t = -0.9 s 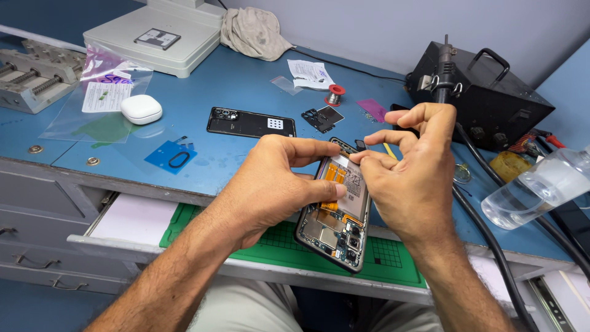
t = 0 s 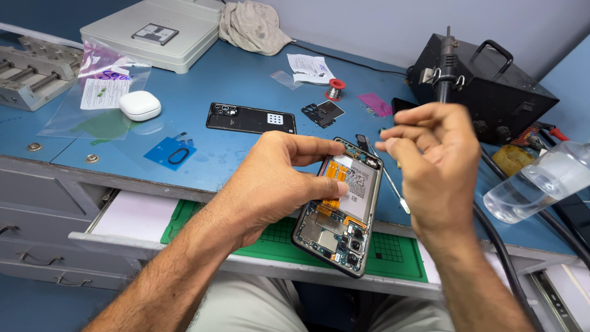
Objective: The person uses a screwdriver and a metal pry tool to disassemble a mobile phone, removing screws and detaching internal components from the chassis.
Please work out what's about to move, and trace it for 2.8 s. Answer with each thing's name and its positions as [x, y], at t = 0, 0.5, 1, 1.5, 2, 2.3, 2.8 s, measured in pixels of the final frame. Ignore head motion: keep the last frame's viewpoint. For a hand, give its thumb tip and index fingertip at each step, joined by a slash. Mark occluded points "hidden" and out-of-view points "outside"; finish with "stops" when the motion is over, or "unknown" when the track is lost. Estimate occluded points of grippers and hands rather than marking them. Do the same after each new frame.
opened smartphone with exposed battery and orange flex cables: [339, 208] [340, 212] [339, 231] [336, 243] [337, 247] [334, 257] [339, 258]
left hand: [342, 194]/[341, 153] [342, 193]/[346, 151] [324, 145]/[337, 153] [327, 159]/[324, 165] [322, 168]/[325, 175] [327, 178]/[321, 188] [328, 178]/[326, 191]
right hand: [391, 138]/[402, 115] [378, 155]/[370, 147] [366, 165]/[358, 151] [354, 180]/[343, 162] [354, 178]/[341, 168] [348, 188]/[335, 176] [349, 190]/[336, 176]

